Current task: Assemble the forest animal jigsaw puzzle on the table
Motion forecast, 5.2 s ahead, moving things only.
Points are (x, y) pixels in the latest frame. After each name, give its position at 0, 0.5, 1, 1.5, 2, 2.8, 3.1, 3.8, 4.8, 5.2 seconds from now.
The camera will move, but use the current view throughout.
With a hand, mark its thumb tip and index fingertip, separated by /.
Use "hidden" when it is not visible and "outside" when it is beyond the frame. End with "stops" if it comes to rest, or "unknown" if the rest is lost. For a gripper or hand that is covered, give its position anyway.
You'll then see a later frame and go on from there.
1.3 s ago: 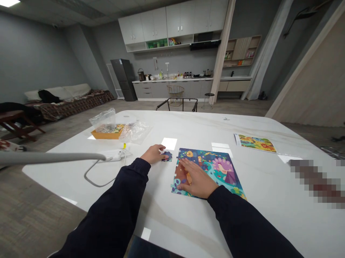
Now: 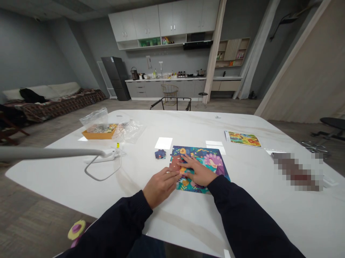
bunch of teal jigsaw pieces: (175, 174) (181, 174) (188, 174) (193, 175) (198, 177) (208, 178) hidden hidden (162, 152) (163, 153)
left hand: (175, 181)/(184, 176) (182, 187)/(187, 181) (185, 182)/(196, 177) (195, 192)/(199, 182) (192, 182)/(201, 178) (202, 183)/(209, 178) (205, 183)/(214, 176) (219, 190)/(220, 181) (162, 158)/(166, 151) (170, 159)/(171, 151)
right hand: (183, 176)/(177, 164) (192, 178)/(186, 162) (194, 175)/(188, 160) (197, 176)/(190, 159) (201, 177)/(194, 158) (207, 174)/(199, 159) (215, 175)/(208, 156) (218, 177)/(211, 157) stops

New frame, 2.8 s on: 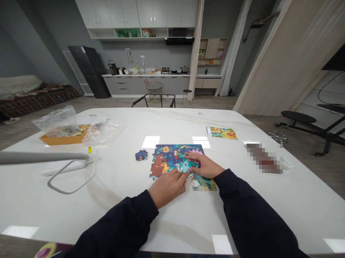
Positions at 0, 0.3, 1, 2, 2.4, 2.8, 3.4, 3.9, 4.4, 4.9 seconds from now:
bunch of teal jigsaw pieces: (189, 175) hidden hidden (143, 153) (143, 155) hidden hidden hidden hidden hidden
bunch of yellow-green and purple jigsaw pieces: hidden hidden hidden hidden hidden (210, 185) (208, 173) (209, 174) (207, 169) (205, 163)
left hand: (184, 181)/(191, 174) (187, 181)/(195, 173) (200, 186)/(201, 177) (143, 160)/(147, 152) (151, 160)/(152, 151) (215, 194)/(211, 183) (206, 173)/(210, 172) (210, 178)/(208, 172) (204, 167)/(209, 166) (203, 165)/(206, 163)
right hand: (189, 171)/(182, 157) (197, 171)/(190, 152) (200, 172)/(193, 154) (198, 170)/(193, 153) (201, 170)/(195, 151) (204, 168)/(198, 151) (204, 161)/(198, 152) (203, 156)/(198, 151) (204, 156)/(198, 151) (208, 152)/(202, 149)

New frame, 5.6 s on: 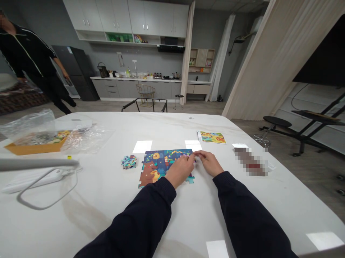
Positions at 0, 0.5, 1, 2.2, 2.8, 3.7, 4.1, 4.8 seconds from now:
bunch of yellow-green and purple jigsaw pieces: hidden hidden (168, 163) hidden (185, 160) (183, 156) (179, 161) (177, 160)
left hand: (191, 164)/(194, 159) (169, 163)/(175, 157) (163, 165)/(171, 161) (179, 162)/(185, 161) (177, 164)/(185, 160) (178, 162)/(185, 151) (178, 167)/(180, 161) (178, 166)/(181, 156)
right hand: (199, 155)/(192, 154) (190, 155)/(189, 148) (190, 152)/(190, 148) (190, 150)/(190, 148) (190, 151)/(190, 148) (184, 150)/(183, 151) (180, 152)/(180, 151) (192, 163)/(192, 157)

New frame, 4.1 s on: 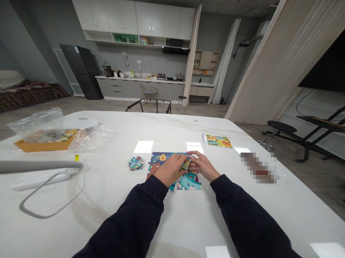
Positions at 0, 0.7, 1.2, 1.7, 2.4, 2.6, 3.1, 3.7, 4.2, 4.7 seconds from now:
small stack of jigsaw pieces: (136, 163) (136, 163) (136, 163) (136, 163) (136, 163) (136, 163) (139, 164) (134, 157) (133, 155) (127, 157)
bunch of yellow-green and purple jigsaw pieces: (187, 164) (183, 164) (184, 164) (184, 163) (157, 152) (135, 154) hidden hidden hidden hidden
left hand: (186, 170)/(187, 164) (184, 169)/(188, 159) (181, 171)/(187, 161) (183, 167)/(188, 158) (160, 158)/(164, 145) (138, 158)/(141, 147) (146, 169)/(149, 158) (136, 161)/(141, 157) (138, 158)/(140, 149) (148, 157)/(152, 149)
right hand: (189, 156)/(187, 154) (199, 167)/(199, 161) (200, 157)/(202, 155) (187, 160)/(184, 162) (186, 156)/(187, 153) (193, 153)/(195, 151) (193, 154)/(194, 153) (183, 166)/(185, 156) (183, 170)/(186, 155) (185, 174)/(185, 157)

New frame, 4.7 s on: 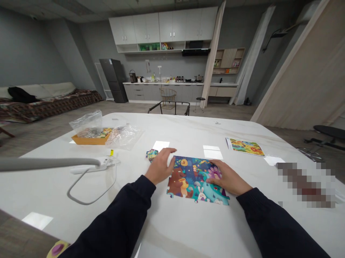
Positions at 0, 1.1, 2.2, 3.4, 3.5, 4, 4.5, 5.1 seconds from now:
bunch of dark blue jigsaw pieces: hidden (181, 159) (182, 158) (175, 173) (171, 171) (168, 182) (171, 180) (174, 175)
left hand: (171, 157)/(175, 149) (180, 162)/(185, 157) (188, 159)/(181, 157) (175, 182)/(179, 170) (174, 182)/(176, 173) (171, 193)/(172, 183) (176, 189)/(175, 180) (183, 180)/(179, 173)
right hand: (207, 179)/(208, 161) (186, 170)/(187, 159) (188, 164)/(189, 163) (180, 194)/(178, 179) (178, 198)/(176, 182) (174, 205)/(178, 188) (188, 207)/(184, 181) (186, 190)/(184, 178)

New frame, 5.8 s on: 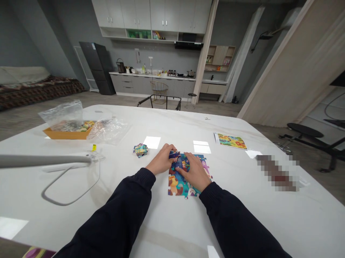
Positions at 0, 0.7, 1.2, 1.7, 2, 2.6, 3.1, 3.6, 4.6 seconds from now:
bunch of dark blue jigsaw pieces: (174, 155) (175, 162) (174, 161) (170, 157) (176, 160) (169, 169) (173, 169) (174, 168) (170, 159)
left hand: (174, 159)/(177, 153) (173, 167)/(177, 159) (175, 168)/(178, 162) (175, 162)/(174, 155) (180, 165)/(179, 157) (172, 172)/(175, 166) (174, 174)/(176, 165) (173, 176)/(178, 167) (176, 168)/(174, 156)
right hand: (178, 168)/(183, 153) (174, 175)/(181, 154) (181, 169)/(180, 160) (185, 161)/(184, 162) (186, 159)/(184, 158) (181, 178)/(183, 168) (184, 177)/(186, 168) (186, 163)/(187, 163) (183, 161)/(181, 158)

